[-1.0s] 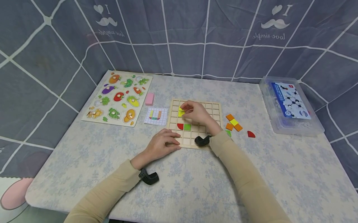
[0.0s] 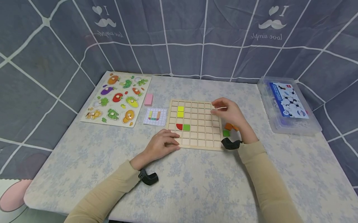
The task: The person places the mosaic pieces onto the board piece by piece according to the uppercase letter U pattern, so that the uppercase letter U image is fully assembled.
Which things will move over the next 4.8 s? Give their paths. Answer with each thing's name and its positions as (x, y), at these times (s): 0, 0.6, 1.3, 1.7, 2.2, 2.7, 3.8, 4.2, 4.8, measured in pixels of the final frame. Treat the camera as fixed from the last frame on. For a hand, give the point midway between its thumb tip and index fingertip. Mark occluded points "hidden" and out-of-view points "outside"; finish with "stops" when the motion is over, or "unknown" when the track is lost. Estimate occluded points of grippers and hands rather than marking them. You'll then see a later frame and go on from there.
yellow square tile: (233, 122) (233, 122) (233, 122) (232, 122) (232, 122) (232, 121) (233, 120) (233, 119) (221, 116)
right hand: (210, 107) (228, 110) (231, 116) (231, 118) (232, 120) (232, 120) (232, 120) (232, 120) (222, 114)

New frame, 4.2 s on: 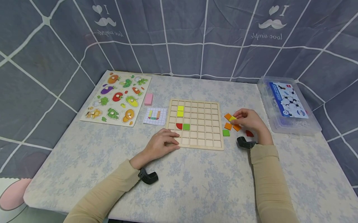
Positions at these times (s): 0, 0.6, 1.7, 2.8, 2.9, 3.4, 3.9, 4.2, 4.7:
yellow square tile: (233, 119) (221, 116) (186, 117) (179, 120) stops
right hand: (232, 119) (222, 114) (185, 115) (179, 118) (179, 118) (185, 117) (207, 119) (215, 124) (223, 130)

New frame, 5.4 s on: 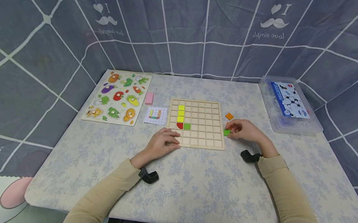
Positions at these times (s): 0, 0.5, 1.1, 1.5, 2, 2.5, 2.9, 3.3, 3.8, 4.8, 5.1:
green square tile: (227, 133) (227, 132) (228, 131) (227, 131) (224, 128) (216, 125) (208, 124) (200, 124) (195, 125) stops
right hand: (225, 132) (226, 133) (227, 132) (226, 132) (223, 129) (214, 126) (206, 124) (197, 125) (193, 126) (192, 127) (196, 124)

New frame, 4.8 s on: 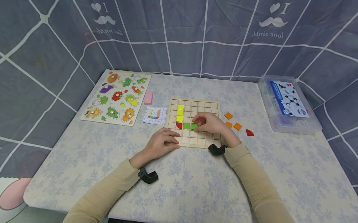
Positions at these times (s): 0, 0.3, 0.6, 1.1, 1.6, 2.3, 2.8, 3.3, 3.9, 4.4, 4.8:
right hand: (192, 126) (196, 123) (206, 119) (232, 119) (243, 125) (246, 130) (246, 132) stops

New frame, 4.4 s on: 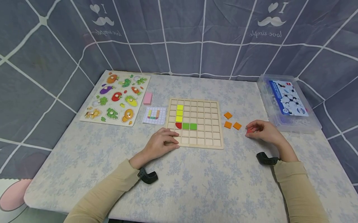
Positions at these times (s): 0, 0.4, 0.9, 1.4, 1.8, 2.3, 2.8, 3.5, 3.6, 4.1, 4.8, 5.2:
red quarter-circle tile: (249, 131) (248, 131) (241, 130) (228, 126) (217, 124) (206, 124) (202, 126) stops
right hand: (245, 132) (245, 132) (238, 132) (226, 126) (215, 124) (206, 123) (202, 126) (201, 126) (200, 126) (200, 125) (201, 124) (216, 113)

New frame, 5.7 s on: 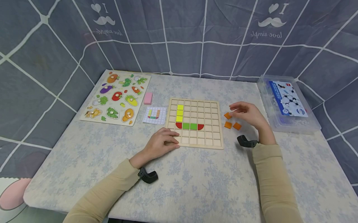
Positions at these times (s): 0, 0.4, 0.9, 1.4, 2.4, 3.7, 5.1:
orange square tile: (228, 116) (228, 116) (228, 116) (228, 115) (225, 114) (203, 119) (201, 121)
right hand: (229, 110) (227, 111) (227, 114) (227, 115) (225, 114) (204, 119) (201, 120)

